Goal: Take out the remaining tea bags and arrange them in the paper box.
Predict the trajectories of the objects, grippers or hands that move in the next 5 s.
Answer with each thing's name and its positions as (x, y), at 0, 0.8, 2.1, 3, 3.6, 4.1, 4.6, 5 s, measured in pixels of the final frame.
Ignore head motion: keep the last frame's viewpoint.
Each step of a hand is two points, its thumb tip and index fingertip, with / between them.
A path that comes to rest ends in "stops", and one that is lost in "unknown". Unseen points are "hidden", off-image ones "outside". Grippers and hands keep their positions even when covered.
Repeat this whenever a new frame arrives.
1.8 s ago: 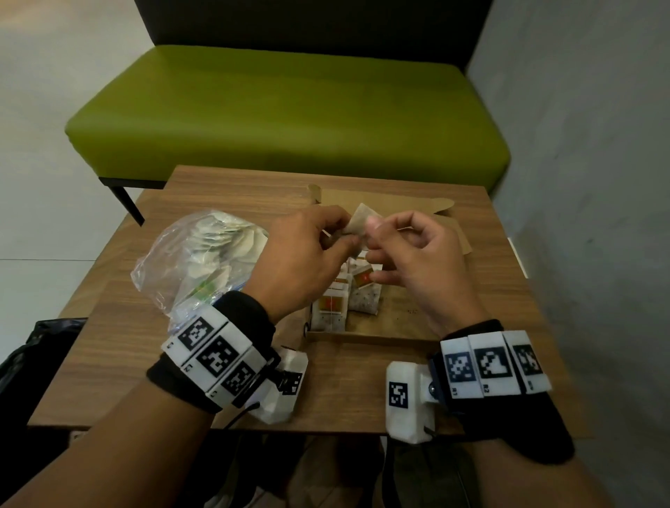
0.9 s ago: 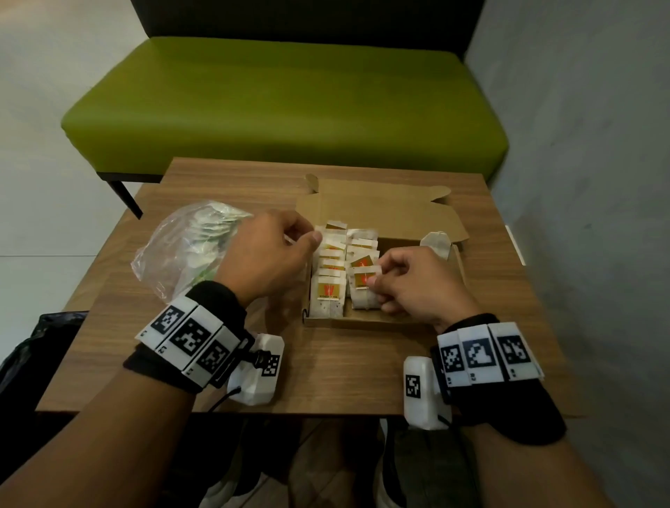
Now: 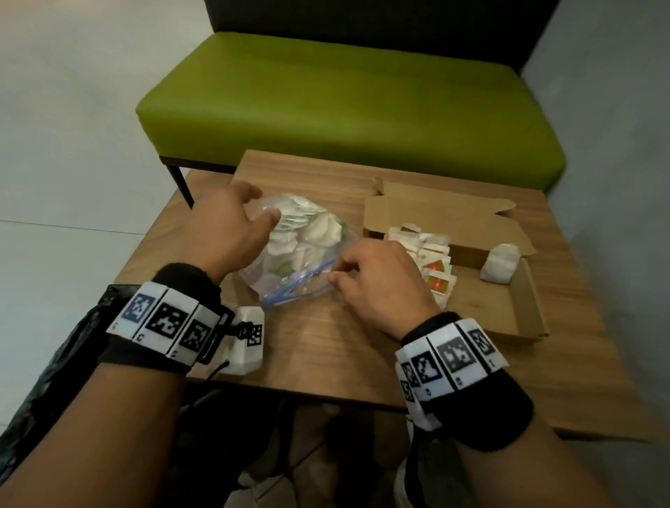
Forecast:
clear plastic zip bag: (296, 249) (271, 255) (271, 252) (283, 241) stops
bunch of tea bags: (304, 236) (275, 242) (306, 242) (368, 179) (417, 178) (463, 216) (511, 240) (529, 236)
tea bag with green tag: hidden hidden hidden hidden hidden hidden (425, 273) (426, 251)
left hand: (279, 203)/(259, 188) (243, 254)/(267, 212) (241, 247)/(248, 243) (295, 116)/(348, 154) (444, 193)/(442, 179) (445, 234)/(450, 209) (475, 255)/(484, 190) (466, 314)/(465, 256)
right hand: (329, 268)/(332, 275) (268, 297)/(281, 241) (307, 230)/(305, 230) (385, 158)/(353, 145) (426, 161)/(426, 165) (512, 171)/(426, 191) (515, 195)/(511, 205) (541, 185)/(512, 192)

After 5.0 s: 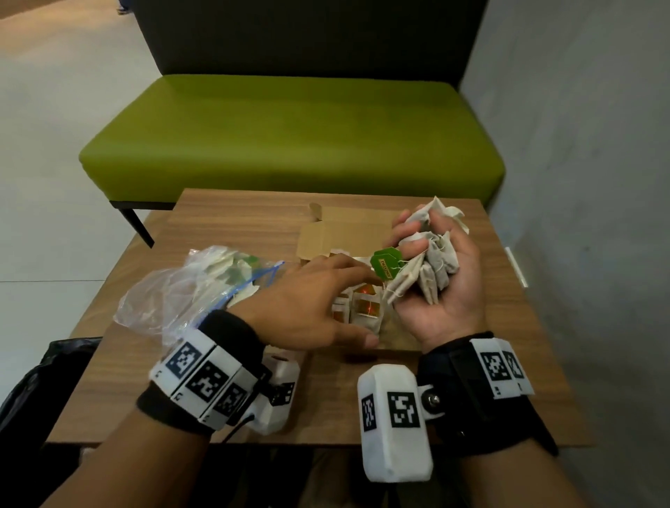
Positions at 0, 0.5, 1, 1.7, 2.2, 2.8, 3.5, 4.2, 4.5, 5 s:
bunch of tea bags: (427, 257) (443, 256) (416, 278) (462, 288) (478, 287) (497, 296) (448, 291) (396, 307) (391, 305) (398, 299)
tea bag with green tag: (323, 284) (320, 255) (421, 174) (449, 155) (403, 211) (351, 282) (335, 249) (369, 232) (343, 210) (344, 250)
left hand: (380, 341)/(384, 279) (356, 253)/(348, 268) (458, 168)/(462, 181) (479, 137)/(503, 129) (403, 230)/(435, 180) (361, 275)/(362, 276) (349, 237)/(345, 246) (365, 217)/(368, 222) (337, 196)/(341, 200) (345, 234)/(351, 229)
right hand: (431, 207)/(408, 214) (460, 218)/(449, 221) (465, 230)/(410, 229) (491, 250)/(465, 250) (488, 236)/(490, 238) (512, 242)/(516, 262) (454, 233)/(452, 250) (358, 268)/(357, 269) (347, 266)/(343, 275) (359, 263)/(352, 269)

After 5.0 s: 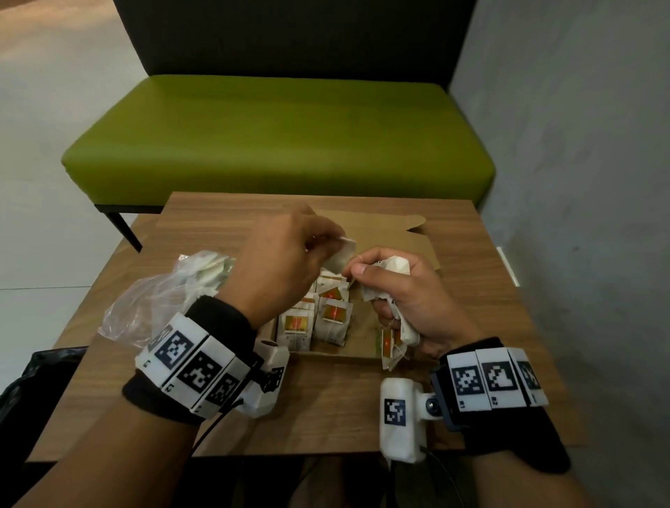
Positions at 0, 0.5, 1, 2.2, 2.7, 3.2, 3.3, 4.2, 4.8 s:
bunch of tea bags: (394, 304) (399, 298) (399, 293) (398, 293) (423, 304) (456, 312) (459, 311) (454, 316) (450, 315)
tea bag with green tag: (338, 255) (352, 275) (345, 275) (354, 254) (381, 271) (413, 290) (415, 288) (420, 291) (426, 290)
left hand: (339, 238)/(344, 233) (350, 268)/(366, 271) (349, 249)/(340, 277) (354, 247)/(355, 250) (380, 248)/(376, 254) (404, 271)/(402, 273) (407, 273)/(404, 276) (410, 276)/(406, 265) (398, 269)/(409, 275)
right hand: (353, 268)/(347, 274) (356, 260)/(356, 269) (362, 256)/(364, 264) (373, 248)/(368, 247) (398, 258)/(399, 262) (450, 254)/(447, 267) (449, 257)/(449, 269) (448, 263)/(449, 275) (441, 264)/(441, 272)

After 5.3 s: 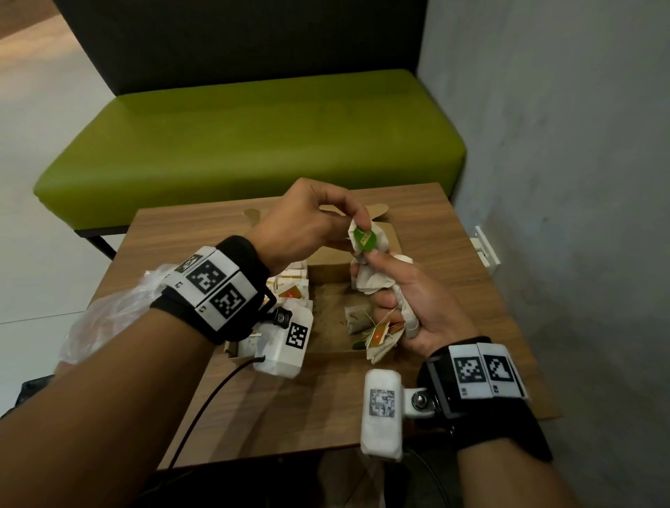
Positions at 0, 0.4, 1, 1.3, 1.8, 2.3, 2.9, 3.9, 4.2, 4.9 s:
bunch of tea bags: (392, 304) (390, 301) (416, 295) (414, 294) (419, 294) (408, 285) (402, 271) (406, 270) (382, 271) (350, 283)
tea bag with green tag: (366, 238) (380, 236) (362, 271) (364, 281) (353, 263) (353, 263) (353, 263) (353, 263) (353, 263) hidden
tea bag with orange tag: (359, 317) (359, 317) (359, 317) (359, 317) (359, 317) (359, 317) (338, 270) (275, 210) (304, 202) (306, 178)
left hand: (354, 227)/(363, 231) (384, 220)/(373, 222) (364, 265)/(362, 259) (364, 272)/(363, 260) (363, 281)/(345, 277) (334, 341)/(332, 340) (349, 255)/(338, 266) (272, 189)/(271, 193) (298, 179)/(301, 198) (287, 153)/(311, 170)
right hand: (364, 249)/(355, 257) (367, 248)/(364, 255) (407, 241)/(406, 257) (407, 241)/(404, 254) (411, 242)/(409, 255) (401, 236)/(394, 245) (402, 219)/(393, 231) (393, 232)/(391, 221) (357, 239)/(358, 228) (309, 259)/(317, 268)

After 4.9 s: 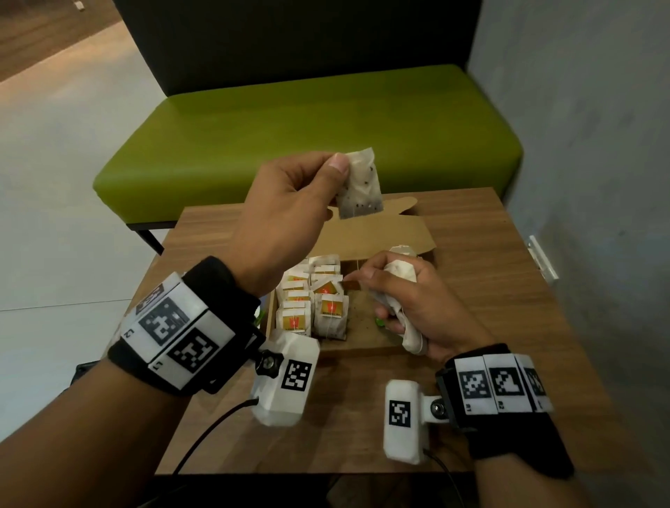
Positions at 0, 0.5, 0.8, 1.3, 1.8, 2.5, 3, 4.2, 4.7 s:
bunch of tea bags: (402, 299) (391, 294) (392, 297) (415, 286) (401, 281) (392, 290) (392, 287) (401, 287) (413, 290)
tea bag with orange tag: (359, 183) (360, 187) (348, 181) (354, 256) (344, 282) (334, 258) (340, 262) (332, 322) (330, 323)
left hand: (342, 157)/(367, 175) (345, 161)/(369, 177) (332, 153)/(355, 171) (362, 233)/(358, 258) (357, 276)/(351, 261) (349, 249)/(354, 256) (345, 242)/(350, 253) (338, 310)/(333, 306) (331, 307)/(327, 298)
right hand: (358, 269)/(366, 280) (347, 270)/(346, 233) (349, 270)/(352, 277) (385, 245)/(389, 244) (365, 252)/(375, 247) (356, 256)/(346, 242) (354, 253)/(362, 260) (369, 252)/(371, 253) (401, 233)/(397, 244)

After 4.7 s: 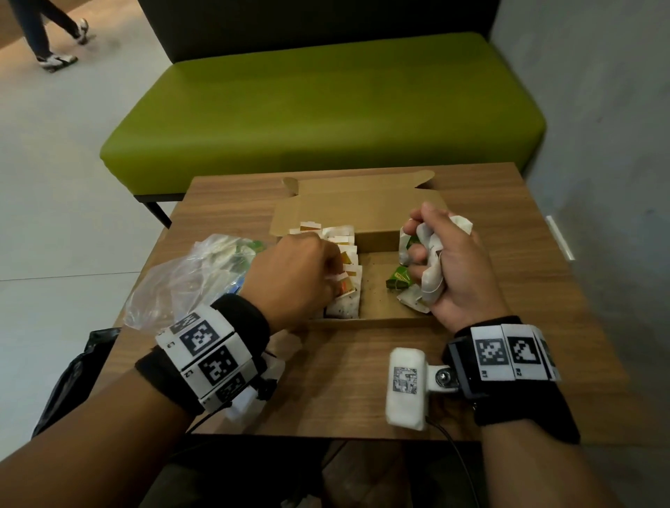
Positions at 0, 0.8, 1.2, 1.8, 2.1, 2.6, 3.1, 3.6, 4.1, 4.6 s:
bunch of tea bags: (431, 262) (470, 253) (469, 253) (451, 251) (416, 255) (408, 275) (413, 272) (412, 271) (416, 263) (438, 263)
tea bag with orange tag: (412, 300) (432, 297) (429, 298) (392, 228) (369, 210) (360, 262) (347, 289) (350, 288) (345, 303) (345, 303)
white tea bag: hidden hidden hidden hidden hidden hidden hidden hidden (410, 239) (393, 222)
left hand: (345, 279)/(341, 269) (429, 293)/(418, 292) (430, 293)/(419, 283) (392, 220)/(371, 242) (383, 210)/(371, 227) (365, 245)/(364, 233) (341, 304)/(340, 301) (348, 304)/(336, 297) (414, 246)/(417, 220) (387, 207)/(382, 216)
right hand: (421, 203)/(416, 214) (479, 197)/(462, 207) (479, 201)/(465, 209) (441, 199)/(447, 209) (382, 214)/(381, 214) (366, 253)/(369, 253) (374, 243)/(376, 245) (391, 219)/(377, 240) (435, 190)/(375, 224) (424, 210)/(416, 224)

